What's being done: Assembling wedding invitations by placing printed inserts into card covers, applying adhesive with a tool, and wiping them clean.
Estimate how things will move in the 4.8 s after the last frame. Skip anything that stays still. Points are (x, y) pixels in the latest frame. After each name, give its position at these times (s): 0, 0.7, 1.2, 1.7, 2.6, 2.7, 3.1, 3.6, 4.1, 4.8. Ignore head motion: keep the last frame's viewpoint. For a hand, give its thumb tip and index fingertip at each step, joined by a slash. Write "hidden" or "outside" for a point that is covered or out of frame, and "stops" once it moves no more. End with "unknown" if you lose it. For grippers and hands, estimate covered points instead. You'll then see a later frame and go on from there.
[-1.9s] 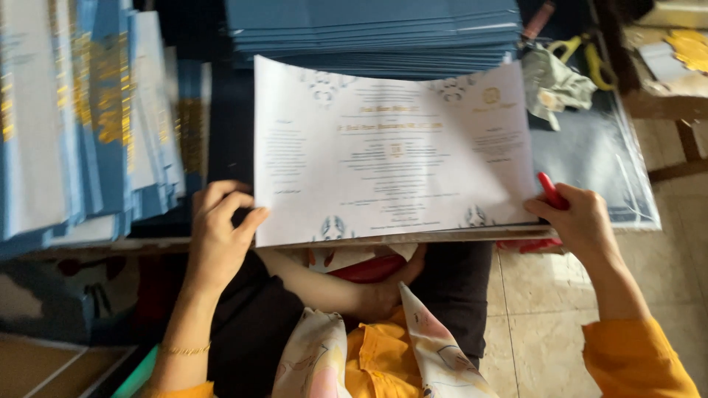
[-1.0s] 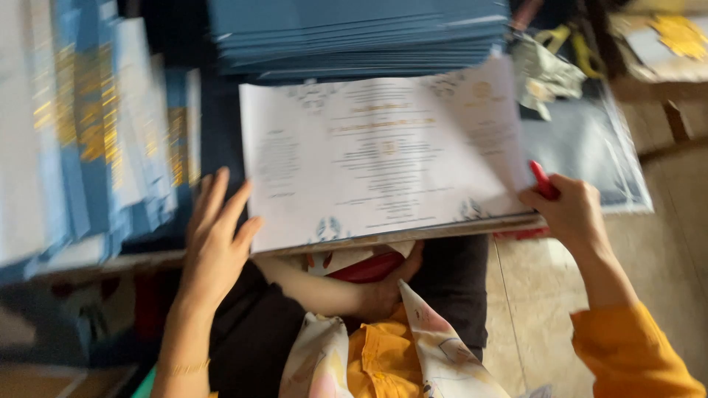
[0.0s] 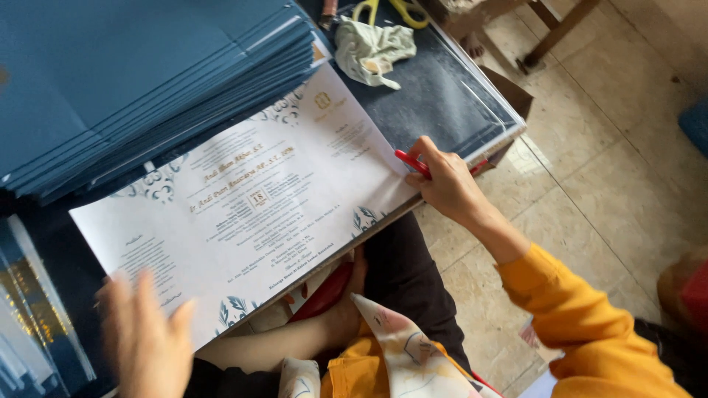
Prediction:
white printed invitation insert: (252, 203) (246, 208) (242, 197) (280, 200) (278, 188) (280, 186) (280, 190) (248, 215) (248, 207) (250, 209)
blue tri-fold card cover with gold ornament: hidden hidden hidden (276, 200) (273, 190) (276, 187) (280, 190) (248, 215) (248, 207) (250, 209)
red pen-shaped tool: (420, 167) (439, 187) (444, 189) (406, 155) (301, 351) (308, 360) (256, 251) (237, 273) (357, 217) (340, 198)
left hand: (188, 302)/(146, 271) (369, 116)/(341, 79) (316, 161)/(286, 127) (156, 244)/(106, 225) (204, 266)/(154, 248) (206, 266)/(156, 247) (207, 264)/(158, 248) (186, 272)/(147, 248) (340, 248)/(293, 204) (343, 248)/(294, 206)
right hand: (411, 178)/(417, 167) (401, 176)/(401, 163) (403, 177)/(407, 165) (405, 169)/(398, 149) (254, 275)/(238, 256) (262, 296)/(254, 277) (216, 204)/(197, 184) (263, 277)/(245, 260) (309, 166)/(306, 158) (297, 151)/(296, 149)

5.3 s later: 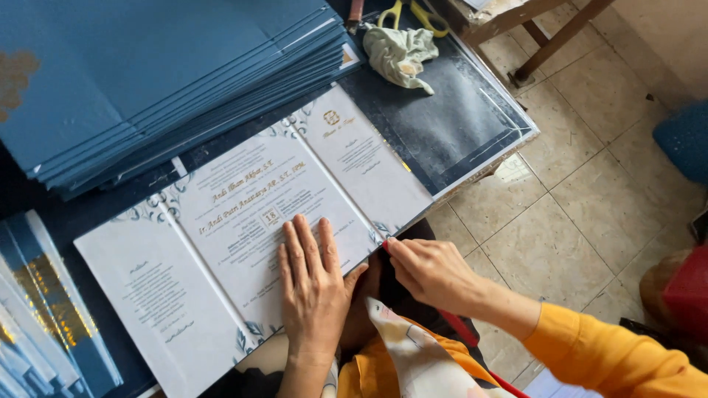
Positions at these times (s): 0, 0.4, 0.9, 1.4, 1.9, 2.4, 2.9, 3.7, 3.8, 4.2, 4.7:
white printed invitation insert: (265, 221) (265, 221) (266, 222) (261, 224) (258, 234) (243, 239) (246, 243) (232, 268) (219, 253) (216, 275) (222, 268)
blue tri-fold card cover with gold ornament: (265, 221) (265, 221) (266, 222) (261, 224) (258, 234) (243, 239) (246, 243) (232, 268) (219, 253) (216, 275) (222, 268)
red pen-shaped tool: (445, 312) (440, 131) (445, 191) (397, 208) (335, 164) (277, 142) (277, 158) (236, 202) (271, 271) (183, 190) (143, 212)
left hand: (370, 262)/(322, 219) (378, 258)/(329, 215) (369, 265)/(326, 224) (360, 271)/(311, 231) (307, 314)/(251, 287) (305, 317)/(248, 289) (284, 335)/(249, 314) (237, 374)/(203, 352) (228, 383)/(203, 364) outside outside
right hand: (394, 257)/(395, 249) (390, 148)/(373, 151) (389, 217)/(375, 222) (362, 229)/(329, 233) (281, 191)/(267, 194) (223, 165)/(222, 174) (229, 183)/(219, 196) (176, 231)/(158, 239) (226, 301)/(194, 310) (133, 222)/(122, 234) (103, 245)/(62, 264)

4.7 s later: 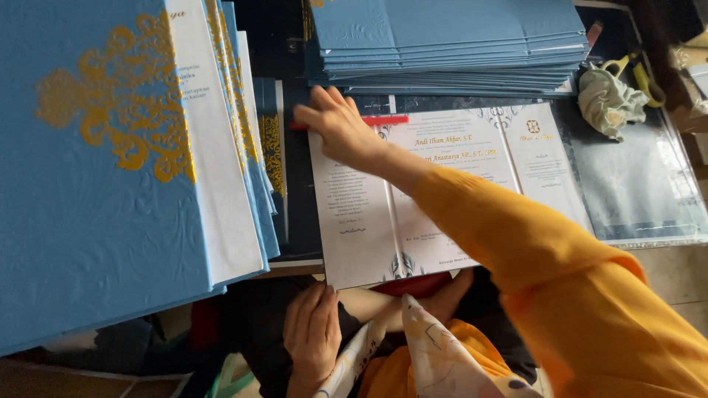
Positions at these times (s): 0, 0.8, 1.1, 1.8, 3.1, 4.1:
white printed invitation insert: (442, 190) (455, 185) (460, 185) stops
blue tri-fold card cover with gold ornament: (442, 190) (455, 185) (460, 185) stops
red pen-shaped tool: (374, 121) (470, 285) (624, 295) (529, 247) (484, 244) (545, 159)
left hand: (338, 294)/(332, 290) (376, 203)/(344, 173) (393, 206)/(362, 175) (389, 204)/(369, 175) (364, 204)/(319, 169) (384, 219)/(337, 176)
right hand: (329, 131)/(302, 128) (417, 258)/(405, 244) (566, 224)/(570, 209) (474, 198)/(473, 176) (436, 258)/(409, 252) (488, 117)/(479, 98)

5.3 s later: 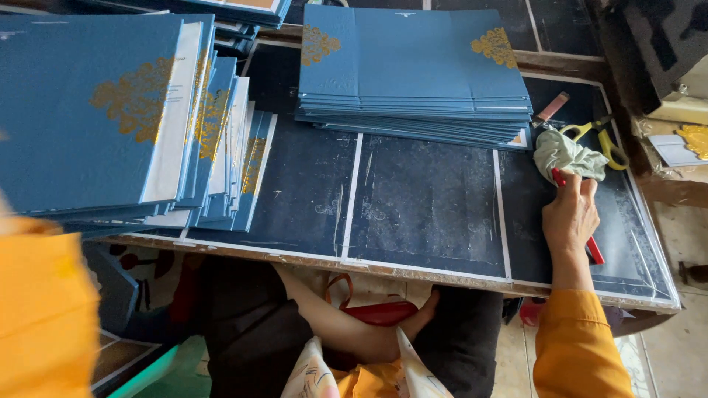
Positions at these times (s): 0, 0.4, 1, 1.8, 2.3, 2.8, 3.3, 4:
red pen-shaped tool: (589, 241) (592, 244) (594, 249) (594, 244) (595, 246) (595, 248) (594, 247) (528, 111)
blue tri-fold card cover with brown lining: (409, 53) (409, 53) (409, 53) (409, 53) (409, 53) (410, 137) (411, 220) (407, 203)
right hand: (564, 192)/(562, 174) (561, 195)/(560, 178) (559, 199)/(559, 182) (560, 190)/(561, 177) (560, 191)/(561, 177) (554, 193)/(562, 181) (557, 195)/(558, 179) (474, 86)/(463, 76)

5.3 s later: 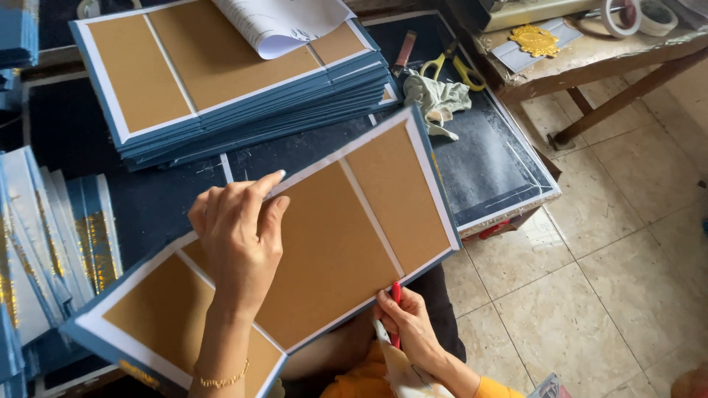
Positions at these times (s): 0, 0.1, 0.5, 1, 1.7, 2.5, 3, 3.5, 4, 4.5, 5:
red pen-shaped tool: (396, 310) (404, 307) (405, 308) (389, 306) (446, 162) (325, 91) (408, 217) (438, 199) (460, 186) (466, 191) (471, 188)
blue tri-fold card cover with brown lining: (304, 254) (310, 254) (311, 259) (292, 282) (351, 235) (290, 220) stops
white printed invitation insert: (282, 20) (282, 20) (282, 20) (282, 20) (282, 20) (250, 28) (267, 122) (453, 235) (278, 194) (307, 206) (312, 203)
left hand: (282, 198)/(277, 177) (276, 232)/(248, 194) (319, 187)/(301, 141) (323, 150)/(325, 124) (249, 355)/(228, 319) (192, 299)/(166, 280) (228, 217)/(216, 242) (382, 285)/(376, 232) (176, 319)/(168, 324) (193, 316)/(186, 319) (199, 314)/(192, 315)
right hand: (381, 292)/(388, 310) (389, 284)/(395, 300) (390, 290)/(408, 307) (372, 303)/(370, 324) (426, 162)/(435, 161) (274, 86)/(270, 85) (382, 211)/(385, 203) (387, 223)/(393, 225) (451, 197)/(460, 204) (450, 207)/(463, 211) (453, 203)/(455, 206)

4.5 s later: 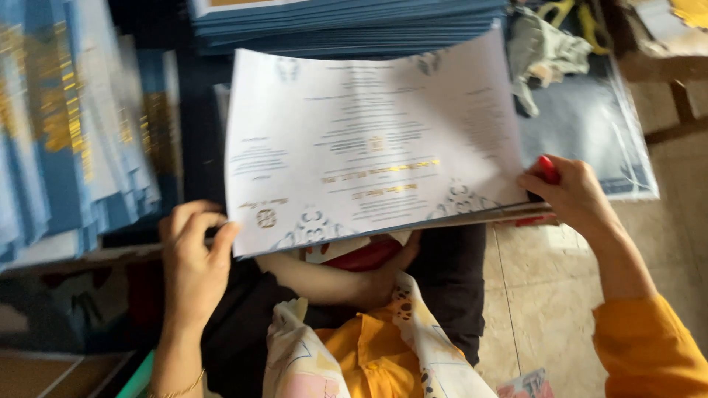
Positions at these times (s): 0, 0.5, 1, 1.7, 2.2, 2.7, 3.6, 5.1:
red pen-shaped tool: (547, 169) (554, 167) (549, 171) (541, 168) (546, 170) (542, 181) (524, 200) (475, 279)
blue tri-fold card cover with brown lining: (382, 229) (382, 229) (382, 229) (382, 229) hidden hidden hidden (370, 153)
white printed invitation insert: (371, 142) (377, 140) (376, 141) (365, 139) (372, 143) (369, 150) (341, 149) (372, 146)
left hand: (232, 225)/(226, 225) (239, 224)/(232, 224) (235, 224)/(226, 199) (233, 219)/(215, 197) (229, 110)/(222, 81) (274, 116)/(255, 88) (496, 106)/(476, 60) (417, 224)/(418, 179)
right hand: (520, 182)/(535, 190) (526, 179)/(526, 182) (523, 180)/(536, 187) (515, 178)/(534, 186) (510, 184)/(518, 188) (515, 191)/(525, 192) (503, 185)/(517, 188) (452, 203)/(455, 180)

